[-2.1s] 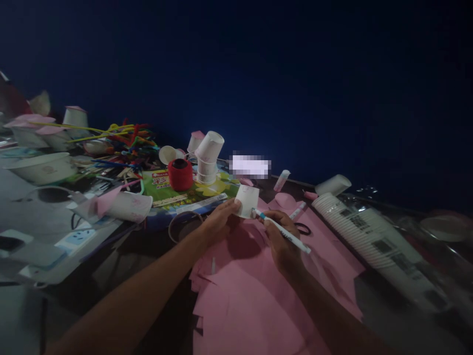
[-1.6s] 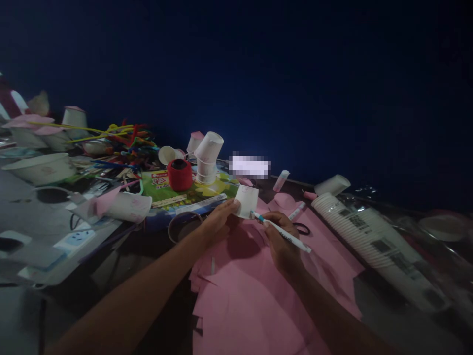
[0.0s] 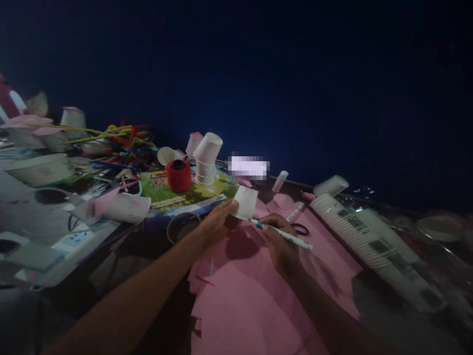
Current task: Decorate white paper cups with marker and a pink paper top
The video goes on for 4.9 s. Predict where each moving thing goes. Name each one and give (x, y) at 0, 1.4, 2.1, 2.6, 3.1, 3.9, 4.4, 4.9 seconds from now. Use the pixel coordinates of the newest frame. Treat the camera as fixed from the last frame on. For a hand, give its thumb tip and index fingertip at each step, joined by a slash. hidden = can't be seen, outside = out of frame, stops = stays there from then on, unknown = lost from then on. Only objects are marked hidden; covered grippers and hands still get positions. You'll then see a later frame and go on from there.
right hand: (263, 225)/(262, 224) (262, 224)/(261, 221) (265, 223)/(264, 220) (266, 222)/(263, 219) (272, 216)/(269, 213) (267, 221)/(265, 218) (263, 225)/(260, 221) (266, 223)/(262, 221)

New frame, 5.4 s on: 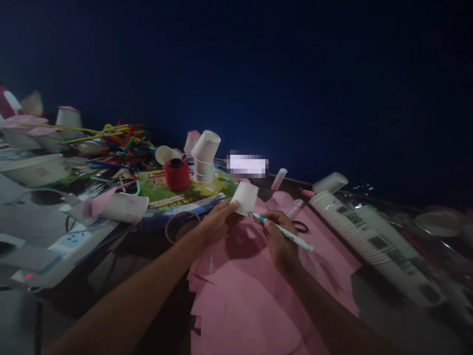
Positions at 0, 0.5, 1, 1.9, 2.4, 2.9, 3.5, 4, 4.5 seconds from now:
left hand: (240, 202)/(244, 201) (239, 202)/(244, 200) (238, 200)/(243, 199) (236, 200)/(245, 200) (232, 197)/(246, 200) (228, 193)/(244, 199) (232, 196)/(247, 198) stops
right hand: (265, 221)/(262, 218) (266, 221)/(263, 219) (267, 221)/(265, 218) (269, 217)/(267, 215) (272, 214)/(269, 213) (271, 216)/(268, 212) (267, 219)/(264, 214) stops

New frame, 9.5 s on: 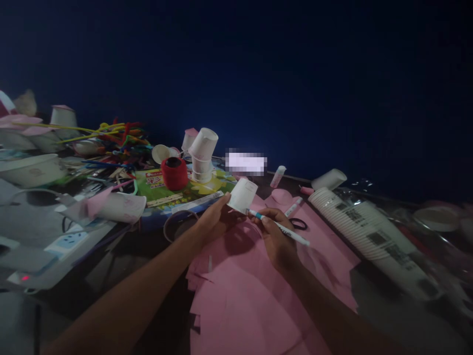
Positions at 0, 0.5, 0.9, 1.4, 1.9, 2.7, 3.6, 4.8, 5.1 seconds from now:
white paper cup: (242, 195) (242, 195) (242, 195) (238, 189) (248, 203) (252, 212) (241, 208) (242, 210) (234, 205)
white marker with teal band: (279, 228) (278, 227) (275, 229) (288, 222) (283, 223) (272, 229) (280, 220) (270, 224) (276, 222)
left hand: (231, 195)/(244, 195) (231, 194)/(244, 195) (230, 194)/(243, 195) (231, 193)/(237, 193) (248, 213)/(247, 199) (254, 229)/(251, 201) (240, 221)/(241, 199) (242, 224)/(243, 198) (238, 210)/(237, 196)
right hand: (262, 217)/(261, 214) (261, 218)/(260, 215) (259, 220)/(258, 218) (279, 207)/(275, 197) (270, 212)/(277, 196) (253, 221)/(268, 198) (268, 213)/(280, 193) (267, 222)/(263, 201) (264, 216)/(268, 196)

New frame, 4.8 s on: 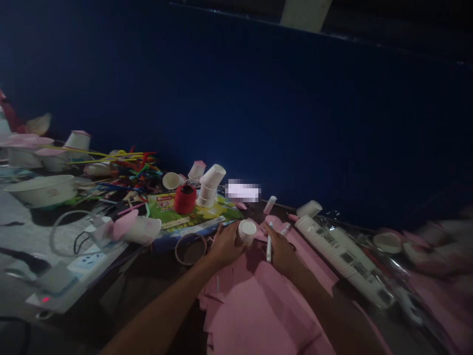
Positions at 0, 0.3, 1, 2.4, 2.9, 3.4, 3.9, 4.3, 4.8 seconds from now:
white marker with teal band: (269, 247) (275, 244) (265, 247) (288, 239) (283, 243) (270, 256) (289, 253) (292, 251) (293, 244)
small white marker cap: hidden hidden hidden hidden (273, 234) (258, 244) (248, 230) (252, 238) (254, 239)
left hand: (246, 246)/(245, 223) (244, 233)/(242, 221) (242, 241)/(244, 222) unknown
right hand: (266, 244)/(262, 225) (265, 238)/(267, 221) (267, 248)/(260, 228) (282, 234)/(283, 221) (274, 239)/(272, 225) (259, 250)/(263, 232) (275, 248)/(272, 244) (281, 243)/(277, 238) (280, 244)/(278, 238)

